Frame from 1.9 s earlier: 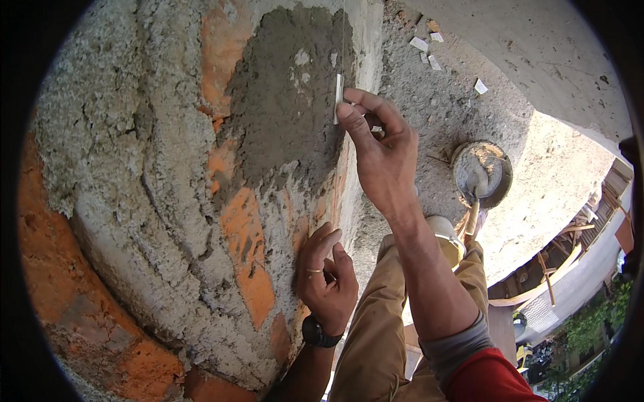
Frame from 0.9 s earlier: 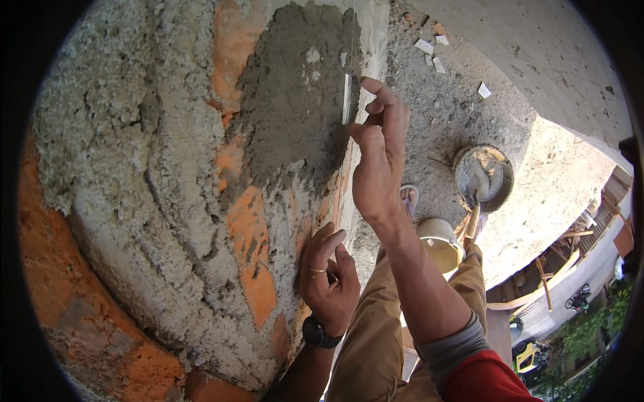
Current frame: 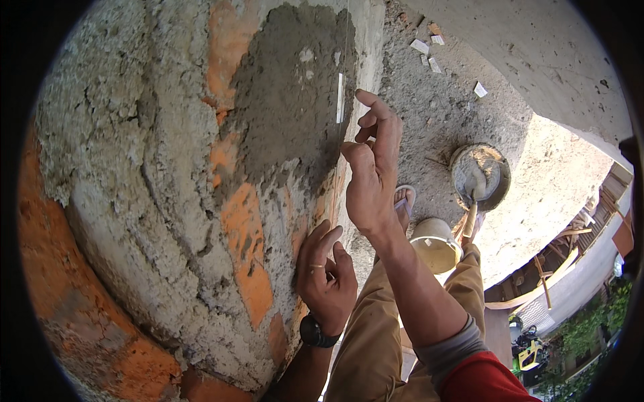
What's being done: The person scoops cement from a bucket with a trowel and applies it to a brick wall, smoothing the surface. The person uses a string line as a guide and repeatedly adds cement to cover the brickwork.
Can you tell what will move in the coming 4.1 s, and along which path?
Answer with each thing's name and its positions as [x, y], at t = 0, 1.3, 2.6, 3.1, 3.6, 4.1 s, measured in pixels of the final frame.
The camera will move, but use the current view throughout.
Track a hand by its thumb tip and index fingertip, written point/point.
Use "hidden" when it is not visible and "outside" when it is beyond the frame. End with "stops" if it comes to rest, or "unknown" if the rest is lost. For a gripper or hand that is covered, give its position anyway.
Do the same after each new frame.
steel trowel with wooden handle: [476, 191] [477, 209] [388, 144] [392, 143] [389, 178] [487, 202]
right hand: [349, 151]/[351, 105] [455, 242]/[465, 242] [365, 203]/[365, 217] [373, 224]/[372, 229] [413, 287]/[395, 262] [467, 234]/[479, 229]

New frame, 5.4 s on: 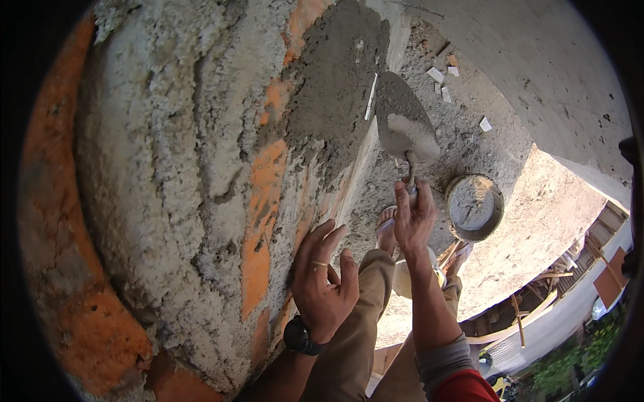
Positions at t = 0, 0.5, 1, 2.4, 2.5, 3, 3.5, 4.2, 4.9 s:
steel trowel with wooden handle: [408, 136] [414, 135] [405, 130] [401, 143] [400, 142] [519, 269] [476, 259] [466, 253] [437, 279]
white plastic bucket: [408, 274] [408, 274] [408, 274] [408, 274] [408, 274] [408, 274] [408, 274] [424, 265] [433, 290]
left hand: [343, 252]/[341, 226] [342, 251]/[341, 229] [341, 252]/[342, 232] [339, 253]/[341, 233] [340, 251]/[340, 232] [360, 262]/[365, 245] [402, 288]/[392, 286] [387, 267]/[378, 258] [387, 289]/[384, 272]
right hand: [401, 183]/[407, 182] [405, 181]/[408, 184] [409, 167]/[411, 176] [398, 190]/[402, 193] [399, 190]/[403, 191] [475, 266]/[479, 265] [456, 270]/[457, 276] [450, 274]/[451, 275] [424, 303]/[425, 302]

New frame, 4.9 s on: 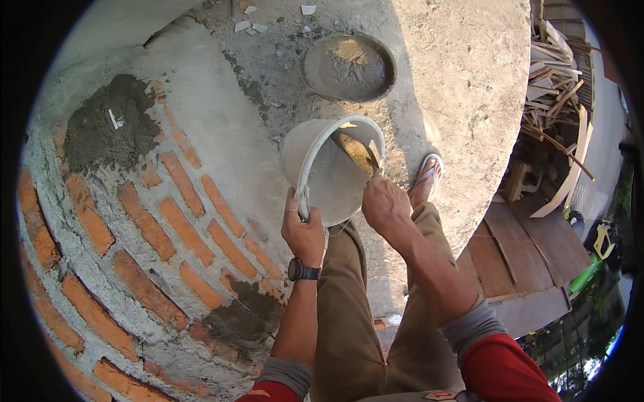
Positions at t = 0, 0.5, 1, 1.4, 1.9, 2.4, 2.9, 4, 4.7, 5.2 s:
steel trowel with wooden handle: [362, 158] [329, 141] [332, 159] [326, 158] outside [356, 175] [323, 167] [302, 154] hidden [529, 3]
white plastic bucket: [332, 169] [286, 148] [297, 152] [284, 147] [290, 184] [291, 180] [290, 145] [369, 149] [372, 135] [372, 135]
left hand: [309, 207]/[295, 193] [271, 189]/[250, 172] [269, 197]/[252, 178] [266, 192]/[250, 181] [288, 219]/[280, 218] [291, 218]/[277, 212] [274, 193]/[261, 186] [360, 178]/[351, 173] [315, 230]/[308, 222] [225, 246]/[221, 240]
right hand: [369, 193]/[376, 191] [342, 177]/[347, 178] [361, 191]/[369, 187] [358, 195]/[373, 194] [249, 61]/[253, 53] [368, 216]/[384, 217] [340, 192]/[353, 199] [319, 205]/[324, 199] [544, 5]/[531, 4] outside

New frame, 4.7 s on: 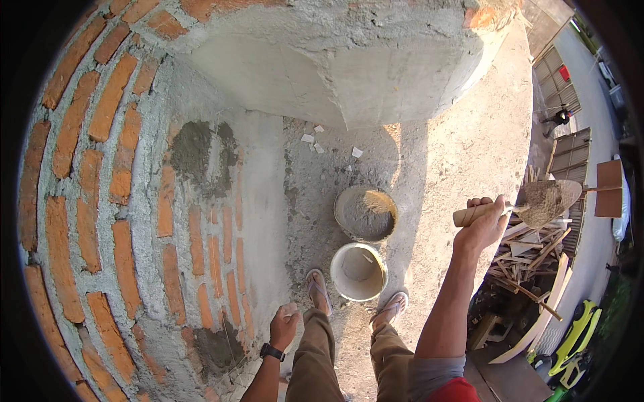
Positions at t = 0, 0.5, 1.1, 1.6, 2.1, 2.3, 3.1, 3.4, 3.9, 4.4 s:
steel trowel with wooden handle: [537, 203] [495, 192] [424, 177] [257, 163] [247, 171] [254, 182] [251, 165] [257, 194] [254, 177] [256, 177]
left hand: [298, 314]/[294, 307] [242, 291]/[240, 286] [236, 258]/[228, 236] [230, 258]/[217, 238] [228, 258]/[217, 240] [229, 257]/[217, 238] [227, 257]/[217, 239] [225, 257]/[217, 239] [223, 257]/[215, 241] [223, 259]/[214, 244]
right hand: [495, 200]/[489, 198] [460, 150]/[452, 155] [380, 210]/[381, 211] [275, 187]/[277, 181] [268, 186]/[270, 180] [272, 194]/[274, 188] [270, 187]/[273, 183] [273, 205]/[274, 199] [275, 192]/[276, 187] [277, 194]/[278, 188]

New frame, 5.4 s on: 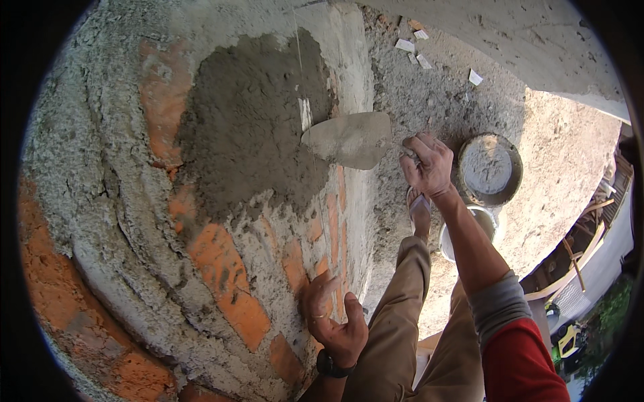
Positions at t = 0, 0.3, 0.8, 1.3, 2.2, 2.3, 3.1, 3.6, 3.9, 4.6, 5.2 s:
steel trowel with wooden handle: [361, 142] [359, 145] [367, 155] [357, 132] [350, 114] [356, 108] [370, 69] [363, 141] [358, 138] [355, 164] [400, 215]
left hand: [347, 294]/[332, 281] [347, 294]/[332, 280] [353, 292]/[340, 269] [350, 295]/[338, 283] [348, 299]/[343, 291] [348, 299]/[343, 291] [347, 294]/[345, 285] [350, 291]/[339, 270] [351, 292]/[338, 270] [346, 293]/[332, 281] [344, 290]/[332, 275]
right hand: [407, 155]/[407, 146] [401, 162]/[401, 153] [394, 172]/[394, 164] [393, 139]/[393, 133] [386, 117]/[383, 110] [388, 119]/[385, 113] [391, 104]/[391, 98] [383, 151]/[402, 165] [377, 152]/[396, 166] [373, 173]/[389, 186] [420, 228]/[431, 238]

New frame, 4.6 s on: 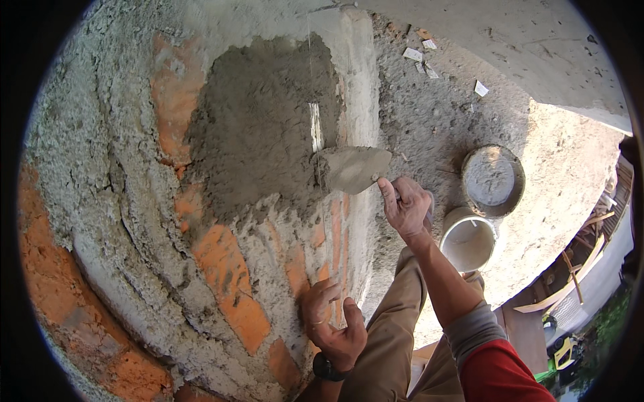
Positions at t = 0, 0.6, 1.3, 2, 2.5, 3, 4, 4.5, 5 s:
steel trowel with wooden handle: [360, 171] [402, 224] [474, 210] [491, 231] [425, 113] [415, 55] [517, 150] [524, 164] [501, 263]
left hand: [346, 300]/[333, 287] [345, 297]/[333, 282] [353, 295]/[341, 276] [356, 295]/[340, 271] [357, 295]/[338, 277] [354, 298]/[338, 280] [360, 300]/[349, 281] [371, 300]/[366, 287] [439, 267]/[429, 250]
right hand: [378, 181]/[393, 195] [422, 237]/[432, 248] [454, 230]/[457, 237] [442, 241]/[444, 249] [333, 196]/[363, 186] [332, 131]/[354, 135] [471, 202]/[476, 203] [511, 192]/[516, 195] [495, 295]/[496, 294]

